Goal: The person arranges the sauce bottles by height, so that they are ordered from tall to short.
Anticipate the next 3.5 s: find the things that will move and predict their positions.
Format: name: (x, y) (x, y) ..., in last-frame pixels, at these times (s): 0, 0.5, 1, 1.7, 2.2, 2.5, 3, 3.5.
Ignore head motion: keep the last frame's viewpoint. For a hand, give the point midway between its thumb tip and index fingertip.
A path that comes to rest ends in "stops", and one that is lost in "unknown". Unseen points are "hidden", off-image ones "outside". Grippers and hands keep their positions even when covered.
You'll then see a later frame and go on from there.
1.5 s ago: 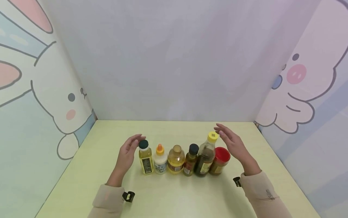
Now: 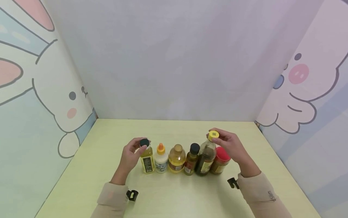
tall dark sauce bottle with yellow cap: (207, 156) (205, 147) (200, 137) (192, 129) (185, 123) (180, 121) (172, 119) (165, 119)
right hand: (211, 136) (208, 127) (203, 116) (193, 106) (184, 99) (178, 96) (168, 94) (160, 95)

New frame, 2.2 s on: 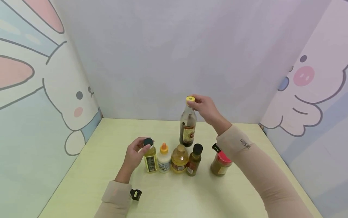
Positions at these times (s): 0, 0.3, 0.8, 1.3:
tall dark sauce bottle with yellow cap: (188, 124) (183, 122) (175, 119) (168, 119)
right hand: (187, 99) (182, 97) (172, 95) (164, 96)

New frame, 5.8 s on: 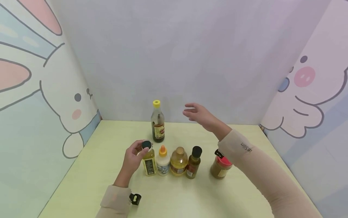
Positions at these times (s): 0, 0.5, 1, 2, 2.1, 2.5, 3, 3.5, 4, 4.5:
square yellow oil bottle with dark green cap: (150, 160) (150, 159) (150, 159) (149, 160) (149, 160) (149, 159) (149, 160) (148, 158) (150, 152) (155, 144)
left hand: (147, 147) (147, 147) (147, 147) (147, 147) (147, 147) (147, 147) (147, 147) (146, 144) (148, 136) (155, 129)
right hand: (184, 109) (187, 117) (192, 128) (198, 148) (197, 149) (196, 151) stops

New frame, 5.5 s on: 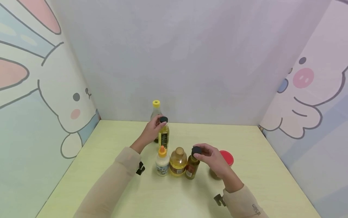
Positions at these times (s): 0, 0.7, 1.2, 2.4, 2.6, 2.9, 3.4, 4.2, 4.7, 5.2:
square yellow oil bottle with dark green cap: (164, 135) (169, 131) (171, 129) stops
left hand: (165, 120) (170, 116) (172, 113) (170, 111) (169, 111) (169, 110) (167, 114) (165, 127) (163, 135) (162, 141)

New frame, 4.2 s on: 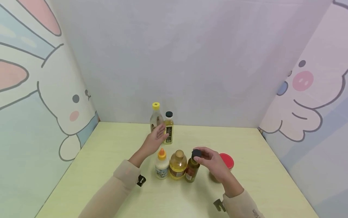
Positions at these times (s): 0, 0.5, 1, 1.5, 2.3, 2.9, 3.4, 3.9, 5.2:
small round oil bottle with black cap and red label: (193, 167) (193, 167) (193, 167) (193, 167) (193, 167) (194, 164) (194, 155) (191, 146) (184, 132)
left hand: (165, 129) (162, 137) (161, 143) (164, 150) (164, 156) stops

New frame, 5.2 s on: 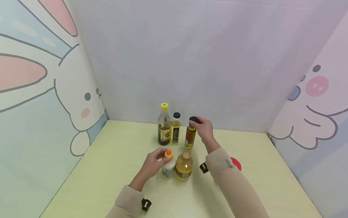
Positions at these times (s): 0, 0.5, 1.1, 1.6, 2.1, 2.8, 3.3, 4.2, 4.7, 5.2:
right hand: (192, 119) (189, 118) (186, 118) (186, 118) (186, 119) (189, 118) (193, 118) (205, 126) (211, 133) (219, 141)

